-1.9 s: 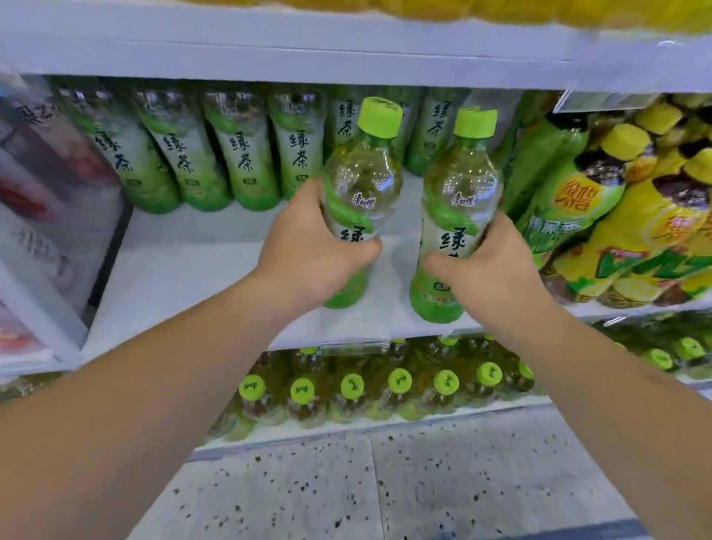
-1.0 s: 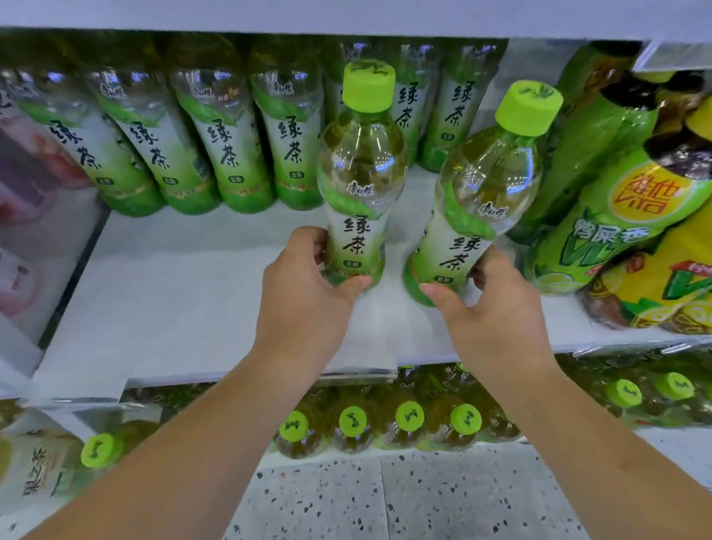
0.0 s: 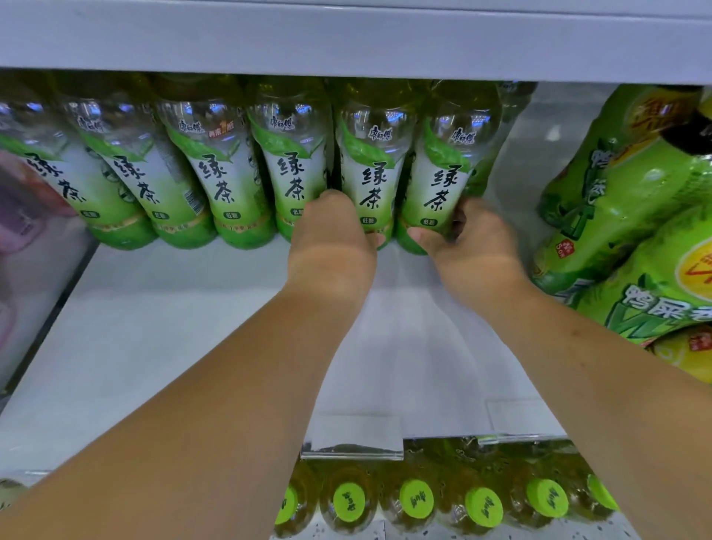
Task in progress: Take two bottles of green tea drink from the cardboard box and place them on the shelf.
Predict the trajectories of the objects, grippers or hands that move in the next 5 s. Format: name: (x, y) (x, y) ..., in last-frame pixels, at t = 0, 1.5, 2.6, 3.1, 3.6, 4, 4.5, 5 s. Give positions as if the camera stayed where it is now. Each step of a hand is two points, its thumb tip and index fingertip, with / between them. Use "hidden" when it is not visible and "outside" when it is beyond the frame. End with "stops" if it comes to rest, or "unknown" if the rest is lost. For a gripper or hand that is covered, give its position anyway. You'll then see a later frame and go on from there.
green tea bottle: (373, 167) (365, 174) (362, 195) stops
green tea bottle: (447, 169) (437, 176) (427, 197) stops

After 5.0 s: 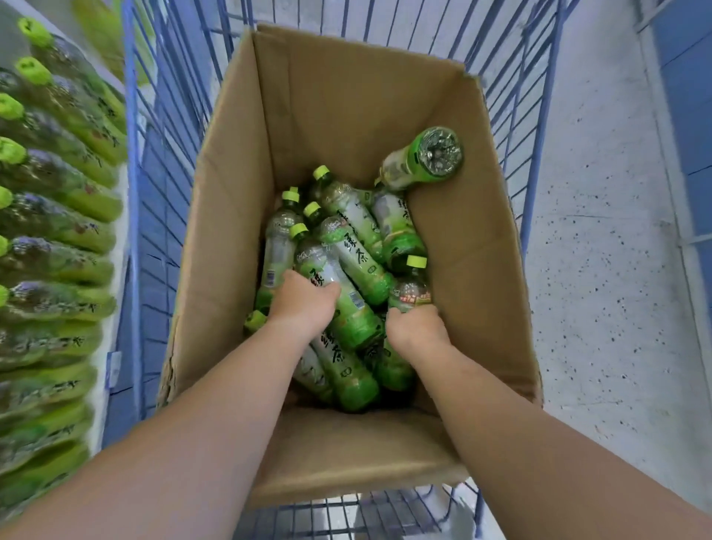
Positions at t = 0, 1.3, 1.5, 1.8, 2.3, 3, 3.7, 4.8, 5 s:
green tea bottle: (333, 289) (332, 297) (324, 297) (322, 307) (296, 488) hidden hidden outside outside
green tea bottle: (404, 323) (395, 310) (392, 299) (393, 286) (466, 352) hidden hidden outside outside
left hand: (327, 283)/(295, 279) (358, 308)/(338, 310) (353, 309)/(331, 313) (351, 318)/(329, 317) (359, 494)/(314, 479) unknown
right hand: (397, 312)/(423, 317) (378, 297)/(397, 292) (374, 288)/(388, 281) (376, 279)/(384, 277) (440, 366)/(433, 339) unknown

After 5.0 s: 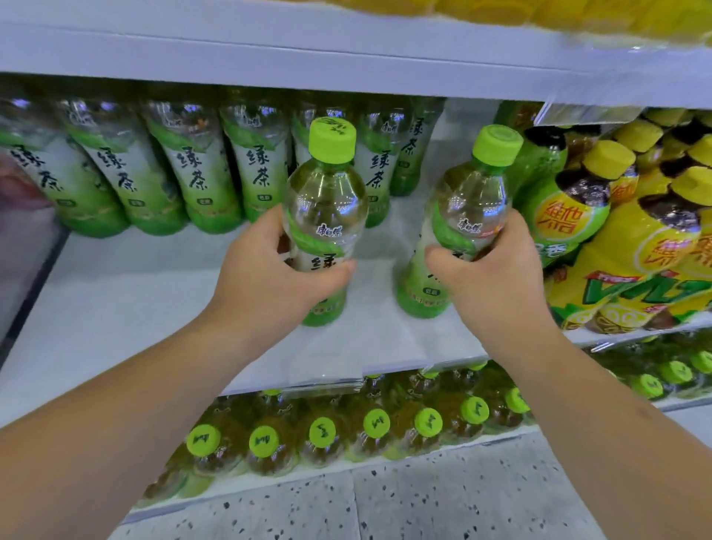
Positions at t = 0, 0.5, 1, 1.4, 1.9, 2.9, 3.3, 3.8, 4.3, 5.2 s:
green tea bottle: (324, 223) (313, 227) (312, 218) (311, 217) (313, 218) (55, 198) (14, 187) (9, 186) outside outside
green tea bottle: (458, 225) (458, 220) (434, 178) (430, 174) (413, 192) stops
left hand: (353, 263)/(330, 220) (331, 317)/(315, 273) (330, 308)/(307, 269) (326, 306)/(307, 276) (330, 303)/(310, 270) (127, 290)/(80, 258) (79, 270)/(45, 263) (81, 274)/(41, 268) (35, 298)/(41, 280) unknown
right hand: (429, 246)/(460, 222) (409, 269)/(438, 253) (403, 210)/(430, 198) (401, 199)/(423, 186) (408, 222)/(424, 202) (60, 257)/(69, 219) (20, 229)/(56, 209) (20, 229)/(50, 212) (117, 269)/(150, 261) unknown

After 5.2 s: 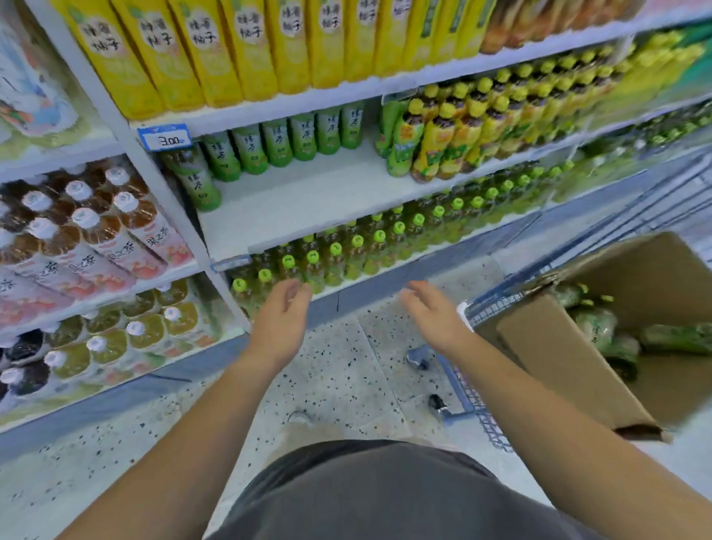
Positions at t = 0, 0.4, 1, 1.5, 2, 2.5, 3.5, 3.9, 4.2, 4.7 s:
green tea bottle: hidden hidden (551, 331) (551, 331) (523, 339) (517, 338) (631, 303) (681, 271) (694, 259) (662, 270)
green tea bottle: hidden (577, 341) (577, 341) (577, 341) (577, 341) (574, 340) (691, 310) outside outside outside
left hand: (305, 280)/(300, 275) (475, 296)/(455, 282) (657, 299)/(631, 293) (597, 309)/(594, 316) (540, 336)/(528, 341) (530, 343)/(513, 331) (637, 320)/(626, 294) (697, 277)/(677, 269) outside/(691, 257) (671, 278)/(660, 261)
right hand: (401, 288)/(406, 280) (572, 322)/(560, 312) (690, 355)/(674, 357) (649, 349)/(637, 362) (550, 361)/(549, 374) (534, 359)/(529, 364) (636, 347)/(624, 340) (681, 343)/(674, 339) outside/(709, 337) outside/(711, 327)

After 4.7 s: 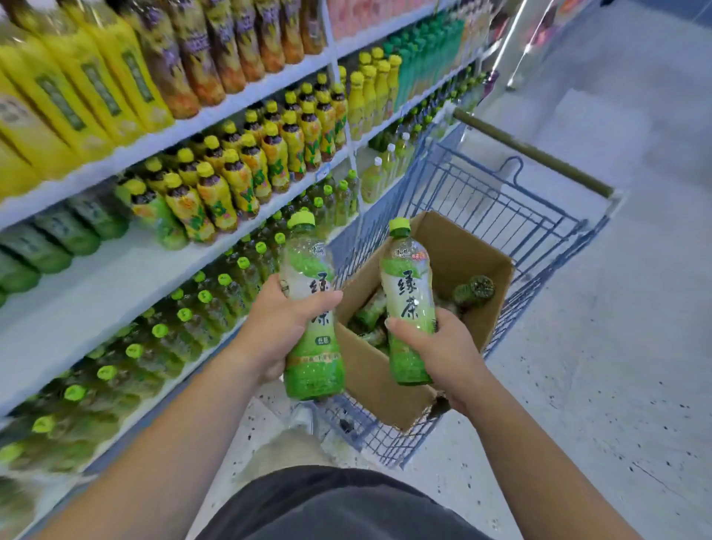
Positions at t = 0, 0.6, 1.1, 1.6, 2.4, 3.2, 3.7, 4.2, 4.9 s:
green tea bottle: (309, 306) (32, 516) outside outside outside outside outside outside outside
green tea bottle: (408, 303) (181, 388) outside outside outside (7, 304) outside outside outside
left hand: (335, 301)/(323, 290) (92, 447)/(63, 436) outside outside outside outside outside outside outside
right hand: (385, 322)/(398, 320) (164, 421)/(200, 393) outside/(6, 415) (1, 391)/(11, 376) (9, 340)/outside (37, 348)/(26, 321) (7, 336)/outside outside outside

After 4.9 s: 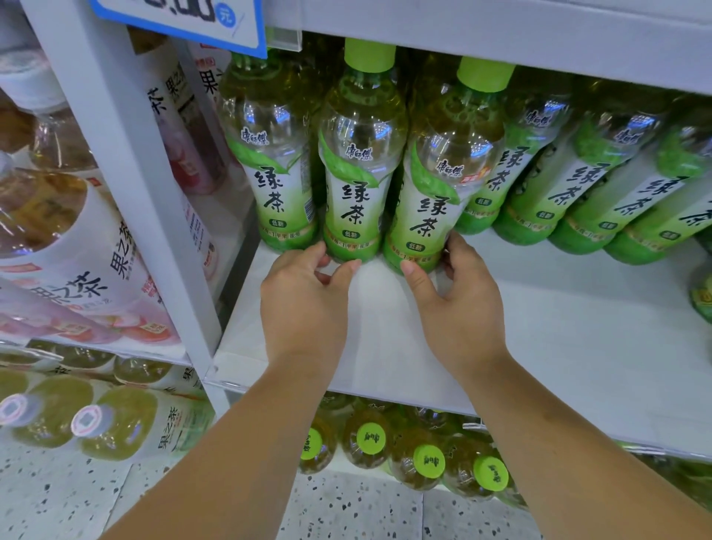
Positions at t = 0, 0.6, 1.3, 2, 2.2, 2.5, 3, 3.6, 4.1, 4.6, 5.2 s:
green tea bottle: (358, 158) (348, 186) (348, 186) (348, 186) (348, 186) hidden hidden hidden hidden hidden hidden
green tea bottle: (445, 173) (442, 183) (414, 209) (414, 209) (414, 209) (414, 209) hidden hidden hidden hidden hidden
left hand: (351, 258)/(329, 242) (344, 257)/(329, 241) (337, 463)/(325, 409) unknown
right hand: (409, 260)/(428, 224) (405, 257)/(420, 235) (557, 531)/(532, 481) unknown

